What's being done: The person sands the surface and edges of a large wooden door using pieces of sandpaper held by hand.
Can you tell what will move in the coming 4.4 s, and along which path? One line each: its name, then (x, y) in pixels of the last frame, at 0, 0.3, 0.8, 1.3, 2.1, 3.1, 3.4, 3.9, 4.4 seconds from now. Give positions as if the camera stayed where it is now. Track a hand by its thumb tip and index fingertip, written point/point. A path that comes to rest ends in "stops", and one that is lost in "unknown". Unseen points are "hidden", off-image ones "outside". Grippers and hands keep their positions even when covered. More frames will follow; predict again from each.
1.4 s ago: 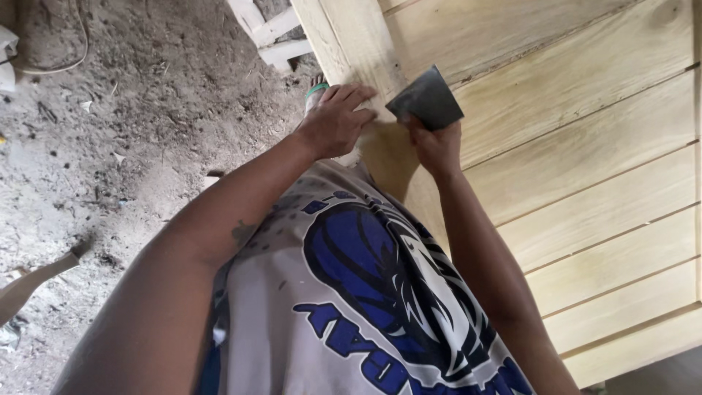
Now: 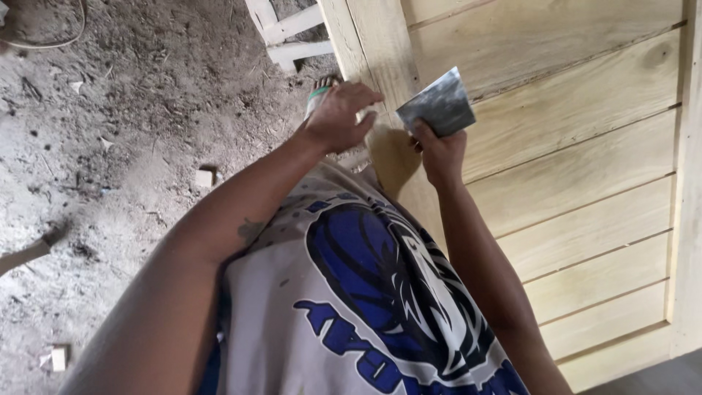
flat gray metal scraper blade: (438, 105) (433, 107) (428, 107) (391, 72) (429, 97) (394, 68) (448, 93) (449, 158) (436, 140)
left hand: (374, 113)/(381, 101) (387, 110)/(383, 106) (374, 104)/(365, 109) (314, 122)/(308, 135) (375, 114)/(384, 98) (367, 75)/(370, 73) (366, 99)/(370, 86) (387, 113)/(383, 102) (390, 151)/(393, 143)
right hand: (416, 121)/(414, 121) (410, 116)/(410, 118) (409, 115)/(409, 112) (390, 96)/(398, 99) (408, 111)/(408, 113) (398, 89)/(402, 91) (428, 111)/(426, 101) (434, 159)/(436, 152) (428, 147)/(424, 146)

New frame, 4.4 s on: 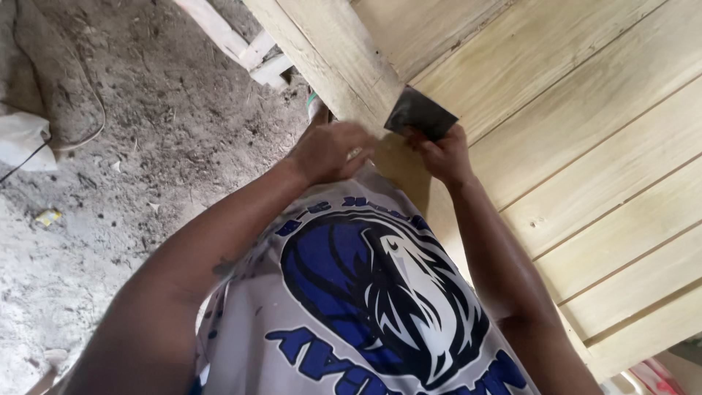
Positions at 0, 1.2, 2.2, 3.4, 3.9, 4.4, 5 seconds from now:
flat gray metal scraper blade: (420, 114) (395, 115) (421, 144) (406, 90) (410, 100) (415, 111) (435, 126)
left hand: (373, 144)/(375, 133) (381, 119)/(382, 117) (402, 145)/(403, 148) (380, 111)/(380, 110) (383, 118)/(386, 117) (392, 127)/(390, 124) (401, 138)/(402, 141)
right hand: (414, 125)/(410, 125) (397, 133)/(405, 136) (421, 155)/(427, 160) (402, 115)/(406, 110) (408, 125)/(416, 123) (415, 136)/(421, 134) (428, 151)/(426, 142)

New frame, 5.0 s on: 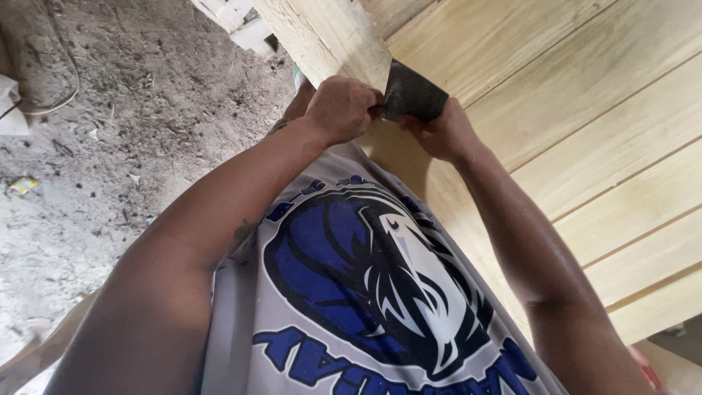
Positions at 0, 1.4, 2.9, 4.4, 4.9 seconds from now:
flat gray metal scraper blade: (412, 93) (469, 107) (370, 164) (346, 141) (326, 122)
left hand: (376, 107)/(377, 111) (348, 144)/(345, 131) (378, 132)/(360, 147) (363, 112)/(343, 120) (348, 92)/(326, 99)
right hand: (404, 122)/(403, 112) (451, 122)/(456, 108) (387, 149)/(389, 128) (368, 137)/(378, 108) (350, 123)/(365, 91)

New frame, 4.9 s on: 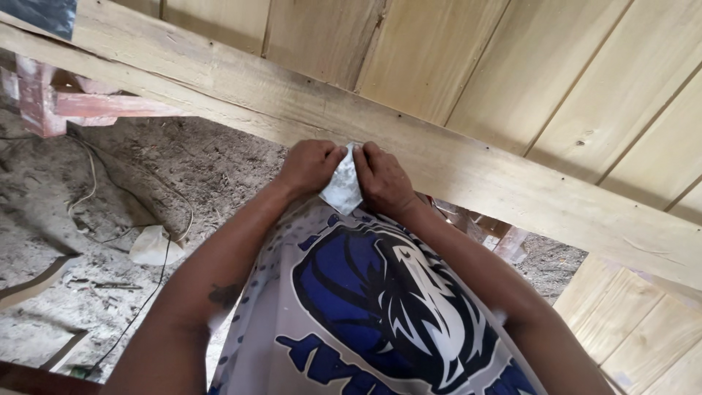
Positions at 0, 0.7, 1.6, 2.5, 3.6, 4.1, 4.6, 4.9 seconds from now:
flat gray metal scraper blade: (343, 184) (345, 157) (352, 101) (361, 103) (388, 118) (410, 124) (428, 116) (387, 105)
left hand: (347, 148)/(335, 160) (309, 133)/(325, 143) (339, 131)/(342, 129) (339, 138)/(341, 136) (365, 140)/(366, 133) (372, 160)/(374, 141) (378, 185)/(374, 159) (337, 153)/(337, 139)
right hand: (362, 174)/(357, 146) (365, 153)/(350, 135) (365, 128)/(374, 130) (372, 129)/(376, 120) (395, 143)/(387, 134) (414, 147)/(404, 139) (421, 139)/(422, 149) (384, 133)/(385, 134)

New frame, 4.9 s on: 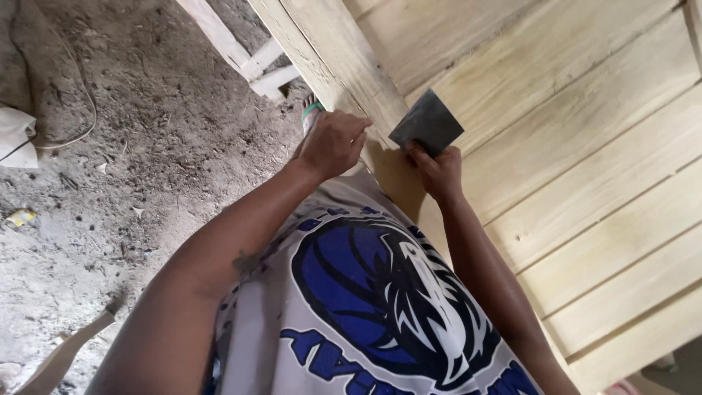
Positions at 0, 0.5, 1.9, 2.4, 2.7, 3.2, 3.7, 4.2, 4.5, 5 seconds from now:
flat gray metal scraper blade: (427, 125) (408, 115) (467, 153) (466, 147) (442, 139) (412, 115) (413, 117) (406, 112) (410, 117) (404, 111)
left hand: (363, 137)/(368, 127) (378, 118)/(379, 123) (375, 140)/(367, 128) (355, 132)/(351, 139) (292, 134)/(280, 127) (352, 145)/(364, 127) (348, 143)/(364, 130) (348, 145)/(364, 128) (346, 143)/(361, 129) (348, 139)/(359, 129)
right hand: (411, 144)/(408, 147) (396, 137)/(396, 142) (449, 161)/(445, 162) (447, 156)/(441, 161) (422, 150)/(424, 146) (396, 133)/(395, 137) (397, 134)/(396, 139) (392, 129)/(388, 133) (396, 134)/(393, 138) (391, 130)/(387, 134)

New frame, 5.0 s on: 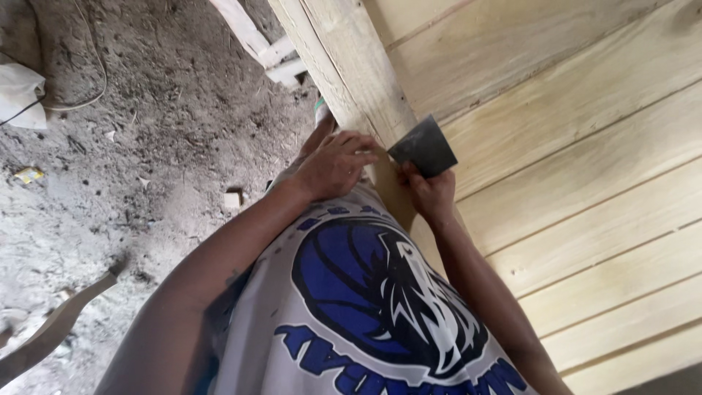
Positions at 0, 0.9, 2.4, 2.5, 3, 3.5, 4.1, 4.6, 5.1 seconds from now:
flat gray metal scraper blade: (423, 148) (424, 132) (375, 197) (377, 198) (367, 186) (356, 168) (502, 231) (524, 313) (388, 339)
left hand: (363, 168)/(375, 158) (387, 139)/(392, 136) (382, 172)/(373, 183) (385, 170)/(369, 183) (380, 162)/(368, 166) (373, 141)/(355, 143) (392, 165)/(396, 157) (391, 171)/(397, 167) (393, 177)/(403, 174)
right hand: (407, 165)/(403, 168) (407, 155)/(413, 170) (395, 197)/(400, 175) (396, 195)/(402, 172) (382, 188)/(394, 162) (381, 166)/(396, 139) (488, 234)/(480, 225) (510, 313)/(521, 308) (383, 338)/(390, 334)

